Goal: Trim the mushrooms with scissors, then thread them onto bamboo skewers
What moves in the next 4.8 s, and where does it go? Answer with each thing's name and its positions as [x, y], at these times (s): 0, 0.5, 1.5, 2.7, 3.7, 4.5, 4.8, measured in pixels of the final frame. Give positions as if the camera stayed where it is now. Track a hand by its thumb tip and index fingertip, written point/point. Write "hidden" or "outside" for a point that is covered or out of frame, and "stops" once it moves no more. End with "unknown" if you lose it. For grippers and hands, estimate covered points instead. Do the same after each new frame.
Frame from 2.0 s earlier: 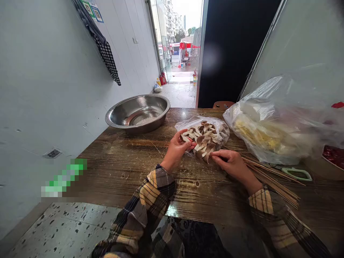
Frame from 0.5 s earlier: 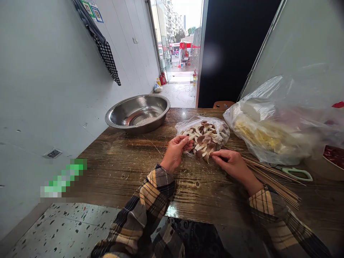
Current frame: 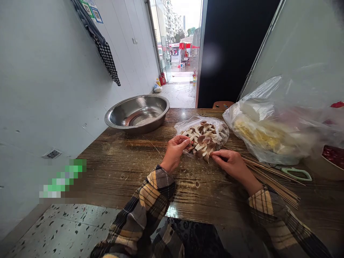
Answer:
oyster mushroom piece: [191, 140] [194, 141] [199, 144] hidden hidden hidden hidden
left hand: [192, 140]/[190, 141] [195, 142]/[193, 145] [198, 144]/[196, 146] [190, 140]/[189, 141] [190, 138]/[190, 140] [194, 143]/[191, 141] [194, 143]/[189, 137]
right hand: [213, 157]/[209, 156] [212, 157]/[208, 157] [211, 158]/[207, 159] [220, 150]/[216, 149] [214, 159]/[210, 159] stops

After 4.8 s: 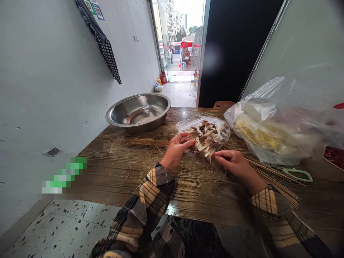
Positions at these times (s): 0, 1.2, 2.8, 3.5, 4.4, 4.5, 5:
bamboo skewer for mushrooms: [207, 147] [203, 148] [200, 147] [194, 135] [145, 155] stops
left hand: [195, 142]/[190, 136] [195, 140]/[194, 143] [194, 140]/[191, 143] [213, 170]/[216, 170] unknown
right hand: [215, 158]/[211, 158] [212, 158]/[209, 159] [211, 159]/[207, 156] [207, 147]/[203, 147] [188, 146]/[185, 144] [203, 142]/[201, 139] [232, 156]/[232, 154]

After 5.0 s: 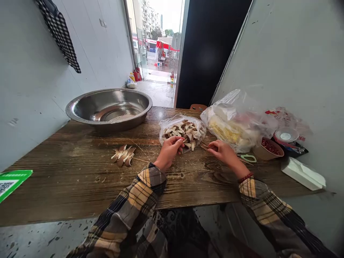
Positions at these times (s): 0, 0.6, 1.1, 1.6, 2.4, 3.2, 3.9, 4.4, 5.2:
bamboo skewer for mushrooms: [204, 146] [207, 143] [192, 140] [192, 139] [189, 142] [188, 144] [190, 145] [190, 144] [193, 141]
oyster mushroom piece: hidden hidden [179, 149] [179, 148] [183, 140] [184, 141] [189, 144] [189, 143] [193, 139]
left hand: [185, 140]/[185, 141] [177, 136]/[177, 136] [179, 146]/[177, 148] [178, 148]/[177, 149] [184, 140]/[183, 139] [186, 141]/[183, 141] [191, 146]/[189, 147] [188, 143]/[186, 144] [179, 150]/[182, 151]
right hand: [209, 150]/[209, 149] [210, 144]/[210, 145] [196, 141]/[193, 140] [198, 142]/[194, 140] [195, 145]/[190, 143] [194, 146]/[189, 144] [191, 148]/[191, 143] [193, 146]/[189, 146] [196, 143]/[193, 142]

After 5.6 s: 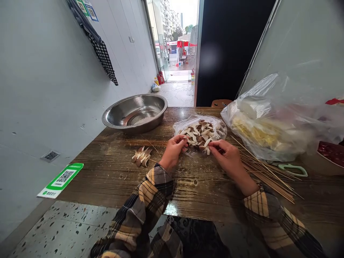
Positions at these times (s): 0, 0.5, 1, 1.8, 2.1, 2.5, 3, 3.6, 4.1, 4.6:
oyster mushroom piece: [185, 139] [189, 139] [188, 142] [189, 143] [191, 141] [193, 141] [190, 142] [193, 141] [195, 141] [201, 144]
left hand: [189, 140]/[189, 139] [192, 141]/[193, 138] [194, 142]/[191, 140] [194, 142]/[192, 141] [191, 139]/[191, 142] [195, 143]/[194, 140] [192, 142]/[191, 142] [195, 142]/[191, 143] [197, 145]/[195, 145] [200, 145]/[201, 146]

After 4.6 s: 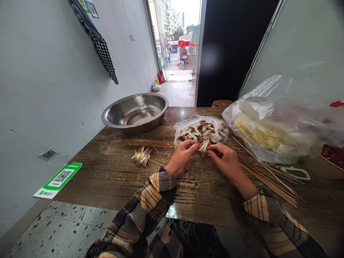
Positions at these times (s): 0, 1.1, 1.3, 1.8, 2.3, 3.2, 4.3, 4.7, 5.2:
bamboo skewer for mushrooms: [205, 148] [214, 141] [215, 140] [213, 140] [211, 144] [208, 147] [215, 139] [215, 140] [212, 143]
oyster mushroom piece: hidden hidden hidden hidden [215, 165] [215, 165] [215, 163] [217, 160] [196, 138]
left hand: [201, 146]/[202, 147] [194, 141]/[196, 141] [195, 146]/[198, 144] [203, 150]/[206, 151] [192, 139]/[189, 138] [194, 143]/[192, 140] [215, 164]/[216, 160] [215, 166]/[213, 166] [195, 142]/[194, 138]
right hand: [209, 151]/[206, 151] [218, 145]/[214, 145] [220, 144]/[217, 143] [218, 144]/[214, 143] [216, 147]/[212, 147] [213, 150]/[210, 151] [221, 143]/[218, 144] [219, 144]/[216, 145] [217, 146]/[214, 147]

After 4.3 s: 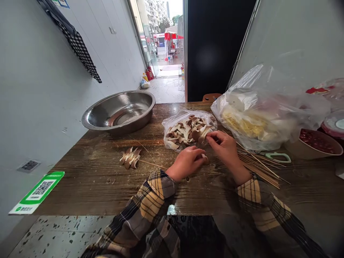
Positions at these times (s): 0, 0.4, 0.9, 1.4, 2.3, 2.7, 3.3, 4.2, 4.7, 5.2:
bamboo skewer for mushrooms: [203, 134] [202, 134] [200, 138] [197, 141] [196, 142] [196, 142] [196, 142] [194, 143] stops
oyster mushroom piece: [204, 157] [206, 154] [183, 134] [182, 136] [180, 138] [182, 136] [187, 135] [188, 139] [188, 138] [187, 136]
left hand: [205, 159]/[206, 155] [204, 160]/[203, 160] [183, 138]/[181, 135] [183, 138]/[180, 133] [180, 135]/[181, 128] [183, 136]/[181, 130] [186, 138]/[185, 137] [188, 142]/[186, 143] [190, 140]/[188, 142] [187, 138]/[187, 140]
right hand: [208, 137]/[206, 138] [207, 138]/[204, 139] [205, 141]/[203, 141] [202, 144]/[199, 146] [201, 146]/[199, 147] [201, 146]/[199, 148] [201, 145]/[199, 146] [199, 148]/[196, 149] [198, 147]/[196, 148] [198, 147]/[195, 146]

